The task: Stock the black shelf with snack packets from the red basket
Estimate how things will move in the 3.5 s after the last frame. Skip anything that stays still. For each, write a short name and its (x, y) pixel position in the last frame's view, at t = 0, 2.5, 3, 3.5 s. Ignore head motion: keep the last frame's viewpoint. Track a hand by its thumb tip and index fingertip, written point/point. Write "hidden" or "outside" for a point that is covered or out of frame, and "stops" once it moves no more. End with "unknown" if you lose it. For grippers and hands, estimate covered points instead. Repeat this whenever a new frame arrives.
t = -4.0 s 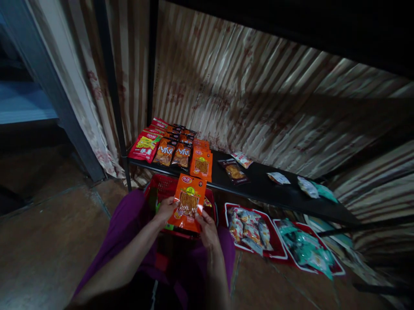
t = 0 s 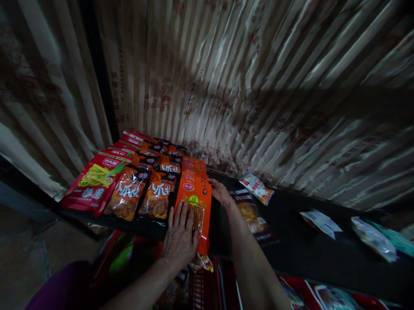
left hand: (196, 231)/(194, 212) (191, 222)/(195, 205) stops
right hand: (205, 186)/(207, 181) (201, 173)/(204, 171) unknown

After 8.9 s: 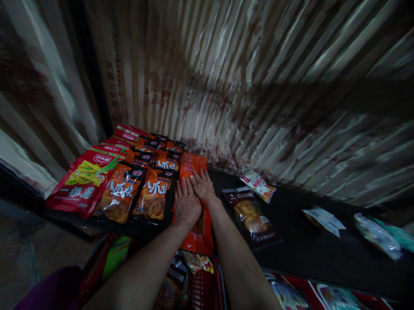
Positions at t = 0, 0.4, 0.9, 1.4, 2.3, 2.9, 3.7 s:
orange snack stick packet: (194, 216) (196, 211) (195, 212) (194, 212) (195, 211) (196, 212) (195, 207)
left hand: (194, 196)/(188, 181) (195, 195)/(187, 181) (195, 196)/(186, 181) (192, 199)/(181, 184) (188, 207)/(180, 190) stops
right hand: (192, 177)/(193, 170) (212, 179)/(210, 175) (218, 194)/(218, 187) (220, 203)/(219, 195) (215, 201)/(216, 195) (212, 200)/(214, 196) (201, 204)/(211, 195)

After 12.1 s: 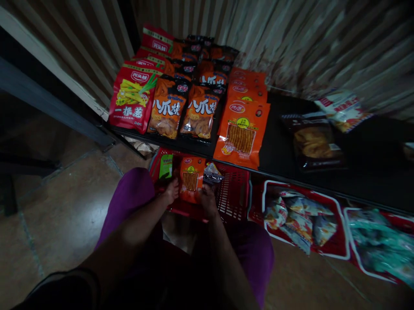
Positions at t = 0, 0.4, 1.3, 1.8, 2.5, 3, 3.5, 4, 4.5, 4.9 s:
orange snack stick packet: (191, 179) (189, 194) (194, 261) (190, 268) (186, 231) (212, 234) (212, 232) (211, 223) (215, 219) (199, 213)
left hand: (178, 178)/(181, 183) (185, 183)/(184, 180) (180, 250)/(190, 221) (176, 246)/(183, 227) (166, 211)/(175, 195) (180, 285)/(193, 226) (180, 268)/(187, 220) (181, 260)/(188, 216) (182, 240)/(188, 203) (193, 233)/(182, 191)
right hand: (198, 187)/(197, 189) (200, 207)/(199, 199) (246, 259)/(245, 229) (244, 264)/(243, 230) (214, 269)/(219, 233) (233, 268)/(240, 241) (222, 288)/(240, 246) (213, 280)/(232, 231) (216, 279)/(231, 240) (209, 267)/(222, 231)

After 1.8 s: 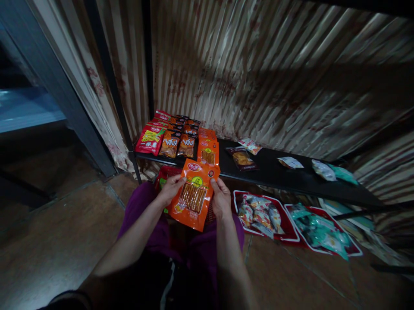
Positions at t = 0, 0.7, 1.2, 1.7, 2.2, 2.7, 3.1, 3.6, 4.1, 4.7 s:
orange snack stick packet: (194, 195) (190, 182) (200, 176) (200, 173) (199, 173) (201, 173) (194, 175) (183, 171) (186, 184) (194, 197)
left hand: (189, 179)/(189, 180) (184, 167)/(184, 169) (192, 188)/(193, 176) (191, 186)/(190, 176) (190, 186)/(191, 176) (189, 184)/(189, 175) (193, 184)/(186, 170) (189, 178)/(191, 176) (185, 182)/(189, 181) (188, 185)/(191, 185)
right hand: (211, 180)/(210, 175) (203, 191)/(204, 185) (209, 189)/(212, 184) (206, 190)/(210, 180) (203, 193)/(208, 180) (204, 194)/(207, 182) (201, 193)/(204, 181) (187, 198)/(184, 186) (206, 186)/(206, 181) (209, 187)/(209, 184)

